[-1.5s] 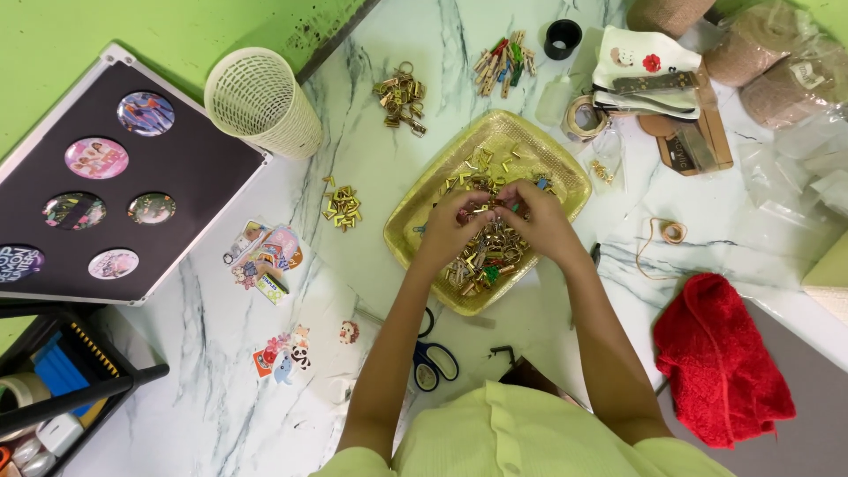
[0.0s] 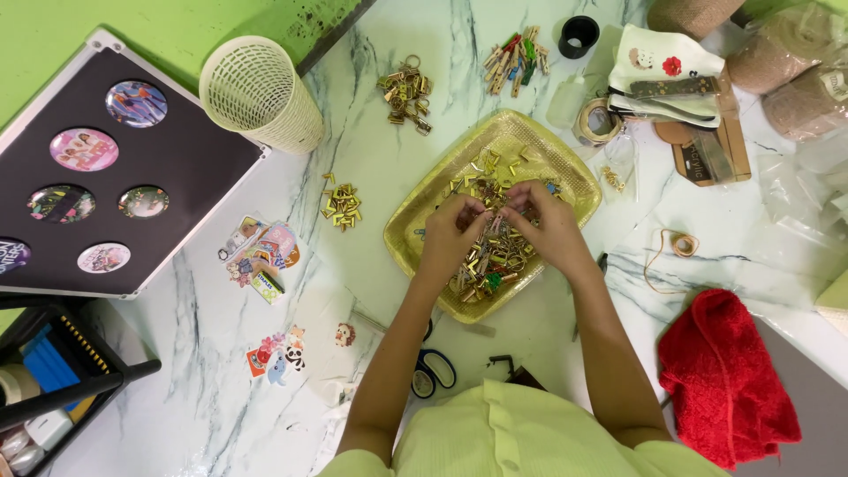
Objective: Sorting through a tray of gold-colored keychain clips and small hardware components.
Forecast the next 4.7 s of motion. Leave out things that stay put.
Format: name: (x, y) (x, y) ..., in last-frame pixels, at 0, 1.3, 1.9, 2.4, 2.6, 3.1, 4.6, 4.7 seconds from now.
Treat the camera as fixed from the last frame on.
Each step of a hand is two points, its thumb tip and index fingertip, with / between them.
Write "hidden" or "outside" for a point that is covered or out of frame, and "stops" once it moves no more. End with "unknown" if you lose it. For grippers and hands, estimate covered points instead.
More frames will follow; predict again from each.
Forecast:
small bunch of gold keychain clips: (482, 212) (476, 225) (497, 234) (476, 225) (478, 226) (483, 214) hidden hidden
left hand: (489, 215)/(480, 210) (494, 228)/(488, 219) (507, 241)/(505, 228) (494, 224)/(488, 222) (493, 222)/(491, 217) (489, 225)/(485, 205) (443, 203)/(442, 200) (448, 214)/(446, 202)
right hand: (505, 213)/(511, 201) (516, 260)/(520, 254) (515, 243)/(519, 233) (513, 277)/(517, 263) (505, 273)/(512, 265) (507, 205)/(503, 202) (459, 208)/(456, 206) (466, 212)/(462, 205)

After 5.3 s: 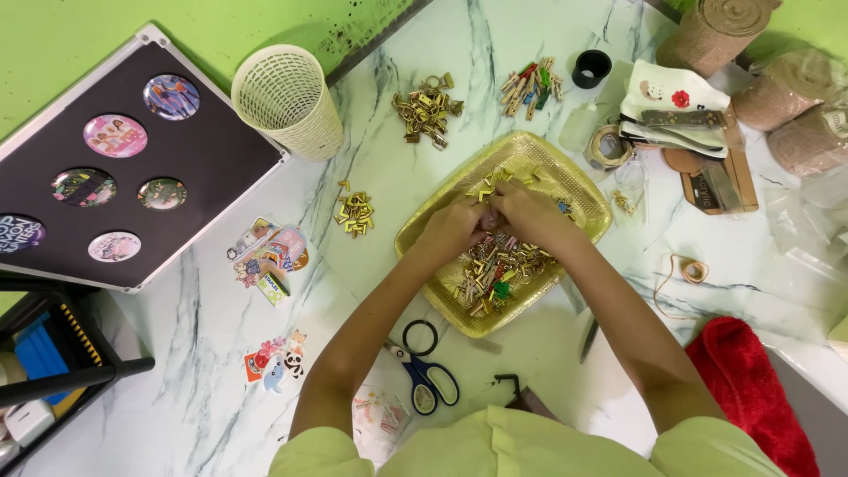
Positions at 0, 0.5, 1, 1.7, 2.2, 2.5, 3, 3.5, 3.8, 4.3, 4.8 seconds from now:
handful of gold corner pieces: (485, 209) (467, 197) (480, 178) (476, 192) (468, 198) (469, 192) (355, 211) hidden hidden hidden hidden
left hand: (481, 236)/(480, 225) (473, 207)/(468, 200) (467, 191)/(473, 190) (463, 215)/(468, 214) (460, 225)/(463, 217) (460, 216)/(461, 215) (353, 214)/(346, 206) (433, 215)/(428, 202) (488, 223)/(489, 218) (496, 218)/(499, 213) (505, 220)/(501, 211)
right hand: (503, 230)/(499, 215) (480, 198)/(478, 189) (495, 171)/(496, 168) (491, 191)/(479, 184) (477, 186)/(471, 180) (476, 187)/(473, 182) (375, 216)/(369, 208) (439, 213)/(435, 205) (510, 229)/(505, 222) (526, 213)/(528, 208) (510, 213)/(508, 203)

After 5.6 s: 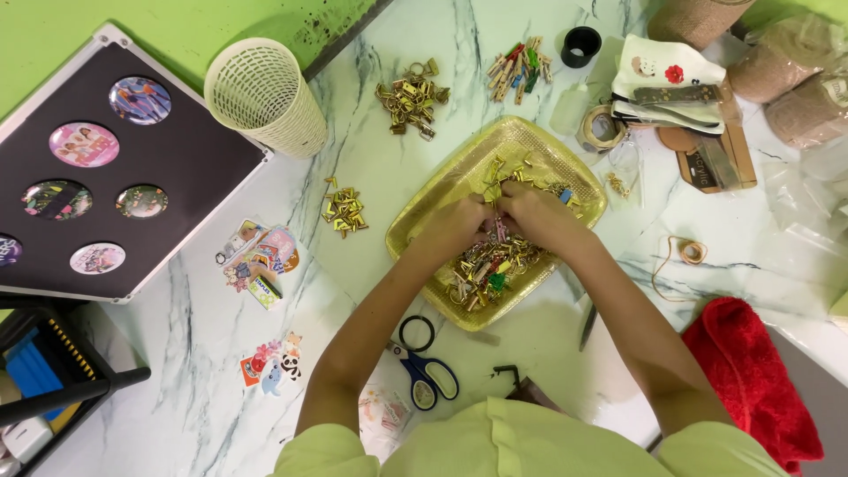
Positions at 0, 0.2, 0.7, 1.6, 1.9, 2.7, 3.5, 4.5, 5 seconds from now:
handful of gold corner pieces: (494, 205) (490, 206) (478, 203) (482, 206) (466, 207) (398, 227) (405, 228) (423, 223) (419, 228)
left hand: (483, 243)/(484, 231) (478, 231)/(480, 225) (476, 235)/(478, 232) (476, 232)/(472, 225) (457, 223)/(455, 212) (403, 246)/(398, 231) (413, 246)/(413, 231) (423, 252)/(423, 244) (427, 257)/(422, 247)
right hand: (505, 223)/(505, 213) (501, 210)/(504, 201) (487, 210)/(488, 199) (495, 211)/(495, 200) (476, 214)/(479, 203) (401, 221)/(402, 212) (410, 219)/(407, 210) (430, 210)/(425, 203) (422, 215)/(416, 207)

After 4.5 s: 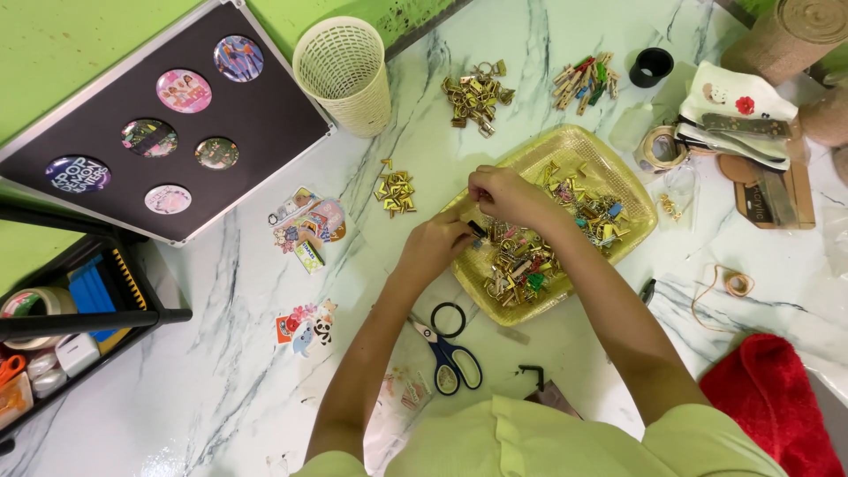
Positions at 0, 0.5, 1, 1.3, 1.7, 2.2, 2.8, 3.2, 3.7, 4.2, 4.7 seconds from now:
handful of gold corner pieces: (473, 215) (469, 219) (380, 193) hidden hidden hidden hidden hidden hidden hidden hidden
bunch of gold clips with key rings: hidden hidden hidden hidden hidden hidden (519, 238) (527, 235) (517, 230) (539, 236) (552, 235)
left hand: (468, 243)/(469, 235) (472, 249)/(468, 238) (381, 200)/(378, 185) (401, 210)/(400, 195) (477, 234)/(489, 220) (497, 227)/(497, 213) (511, 243)/(522, 227) (520, 243)/(514, 238) (496, 221)/(498, 215) (536, 251)/(535, 236) (524, 254)/(523, 236)
right hand: (482, 203)/(479, 195) (474, 207)/(470, 198) (386, 188)/(383, 184) (413, 195)/(409, 189) (504, 229)/(500, 222) (538, 237)/(541, 227) (531, 245)/(533, 236) (543, 232)/(539, 225) (550, 237)/(549, 231) (554, 237)/(551, 223) (570, 238)/(568, 227)

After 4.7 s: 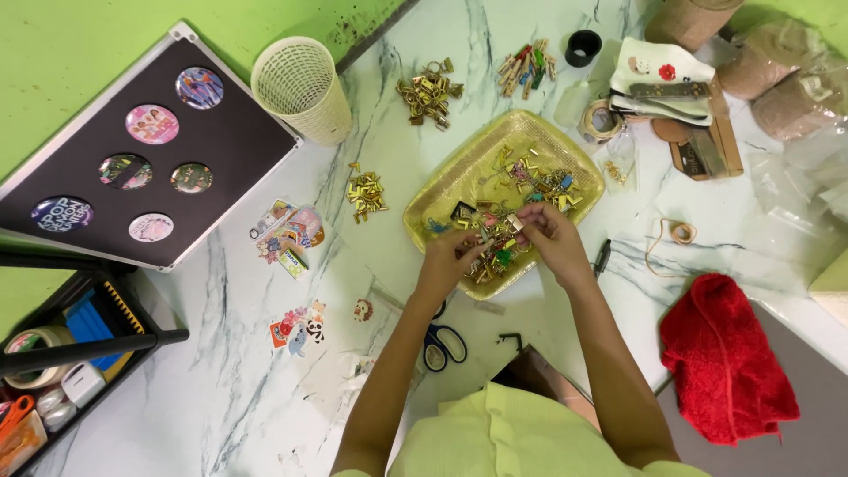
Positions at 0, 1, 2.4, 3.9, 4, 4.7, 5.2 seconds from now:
bunch of gold clips with key rings: (506, 227) (491, 236) (481, 231) (471, 225) (469, 225) (449, 240) (453, 249)
left hand: (483, 248)/(479, 230) (486, 243)/(477, 220) (484, 240)/(481, 237) (475, 228)/(483, 220) (474, 229)/(482, 222) (457, 249)/(463, 241) (468, 269)/(459, 253)
right hand: (523, 227)/(519, 216) (509, 236)/(502, 224) (499, 233)/(495, 221) (499, 251)/(497, 232) (491, 249)/(491, 229) (466, 294)/(457, 280) (475, 262)/(472, 252)

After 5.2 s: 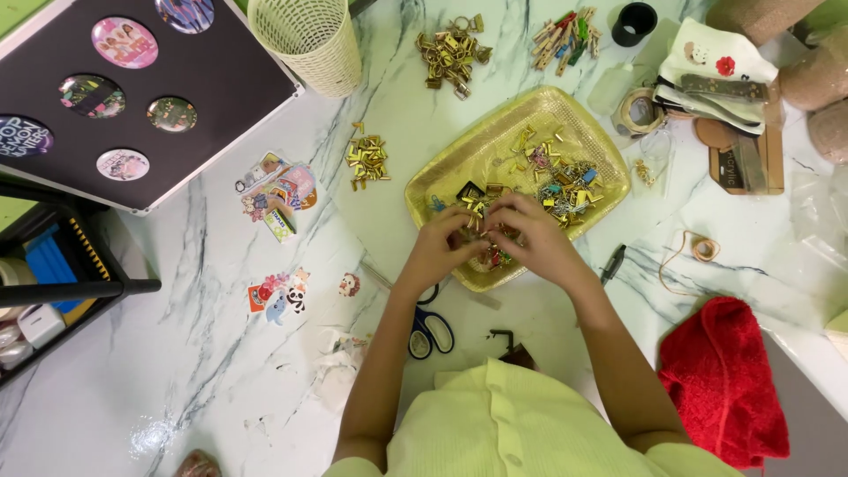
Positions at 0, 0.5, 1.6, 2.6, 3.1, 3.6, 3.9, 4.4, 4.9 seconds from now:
pile of gold keychain clips: (452, 54) (452, 54) (452, 54) (433, 1) (432, 10) (431, 8) (434, 22) stops
bunch of gold clips with key rings: (470, 223) (457, 208) (448, 42) hidden hidden hidden hidden hidden hidden
left hand: (483, 245)/(476, 228) (467, 207)/(470, 221) (461, 42)/(449, 37) (463, 52)/outside (451, 33)/outside (454, 49)/outside (485, 90)/(473, 34) (537, 139)/(546, 121) (540, 138)/(543, 124)
right hand: (492, 239)/(490, 228) (487, 264)/(480, 250) (470, 89)/(473, 69) outside outside (431, 14)/outside (474, 78)/(478, 35) (581, 158)/(579, 135) (567, 140)/(573, 127)

